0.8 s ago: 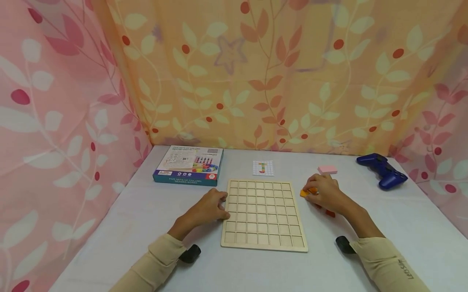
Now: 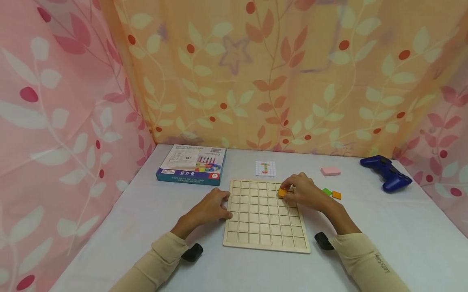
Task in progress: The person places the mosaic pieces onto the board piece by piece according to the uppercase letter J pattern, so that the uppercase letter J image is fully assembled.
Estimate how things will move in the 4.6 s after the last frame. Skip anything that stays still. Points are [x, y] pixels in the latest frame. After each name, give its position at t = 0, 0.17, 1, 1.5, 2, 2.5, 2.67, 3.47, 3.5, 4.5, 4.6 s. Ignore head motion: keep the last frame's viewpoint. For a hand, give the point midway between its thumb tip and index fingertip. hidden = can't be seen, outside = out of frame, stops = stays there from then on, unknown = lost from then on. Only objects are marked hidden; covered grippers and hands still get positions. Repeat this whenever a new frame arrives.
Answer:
orange square tile: [282, 193] [275, 194] [255, 191] stops
orange square tile: [316, 191] [316, 191] [316, 191] [316, 191] [316, 191] [315, 190] [315, 190] [315, 190] [315, 190] [293, 188] [289, 189]
right hand: [282, 196] [275, 196] [253, 194] [252, 194] [254, 193] [278, 191] [289, 189] [314, 191] [314, 191] [291, 188] [288, 189]

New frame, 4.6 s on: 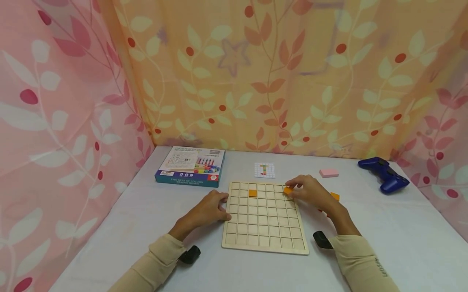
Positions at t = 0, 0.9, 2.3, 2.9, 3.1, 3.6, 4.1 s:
orange square tile: [287, 191] [272, 195] stops
right hand: [287, 190] [273, 196] [292, 188] [318, 190] [322, 191] stops

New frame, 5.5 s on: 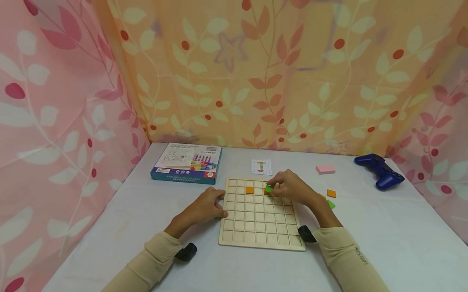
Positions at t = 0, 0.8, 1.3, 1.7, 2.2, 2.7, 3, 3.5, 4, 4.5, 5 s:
green square tile: [269, 189] [258, 190] stops
orange square tile: [331, 193] [331, 193] [331, 193] [331, 193] [331, 193] [331, 193] [332, 194] [332, 194] [324, 193] [301, 193] [278, 196]
right hand: [268, 189] [257, 192] [261, 191] [269, 190] [298, 191] [324, 196] [332, 197] [332, 197] [322, 195] [300, 194] [276, 199]

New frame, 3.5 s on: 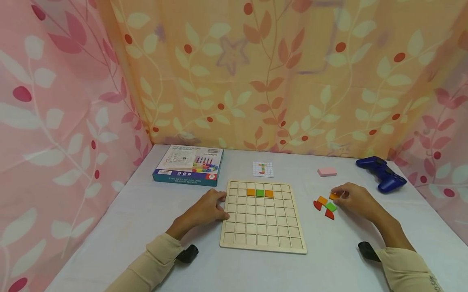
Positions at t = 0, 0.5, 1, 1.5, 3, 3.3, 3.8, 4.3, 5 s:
orange square tile: [333, 196] [325, 195] [302, 195] [280, 198] [260, 200] stops
right hand: [334, 199] [323, 197] [301, 196] [277, 201] [259, 203] [259, 203] [280, 200] [312, 201] [331, 207]

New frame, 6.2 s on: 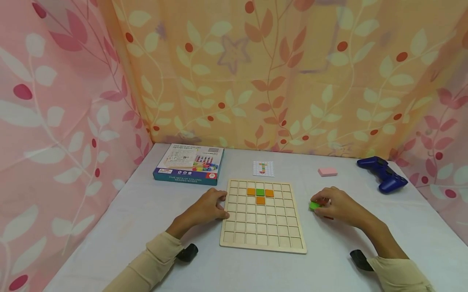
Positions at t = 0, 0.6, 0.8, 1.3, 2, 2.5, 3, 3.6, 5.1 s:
green square tile: [314, 206] [284, 206] [277, 205] [264, 207] [260, 209] stops
orange square tile: [323, 200] [323, 200] [323, 200] [323, 200] [323, 200] [323, 200] [322, 200] [322, 200] [297, 206]
right hand: [312, 209] [282, 208] [275, 208] [261, 211] [260, 211] [275, 207] [305, 200] [320, 202] [297, 208]

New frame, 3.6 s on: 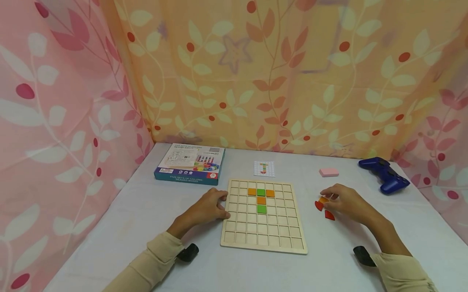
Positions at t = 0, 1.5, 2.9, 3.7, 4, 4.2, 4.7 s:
orange square tile: [323, 200] [298, 206] [263, 217] stops
right hand: [321, 202] [297, 209] [260, 221] [266, 219] [282, 213] [292, 208] [310, 207]

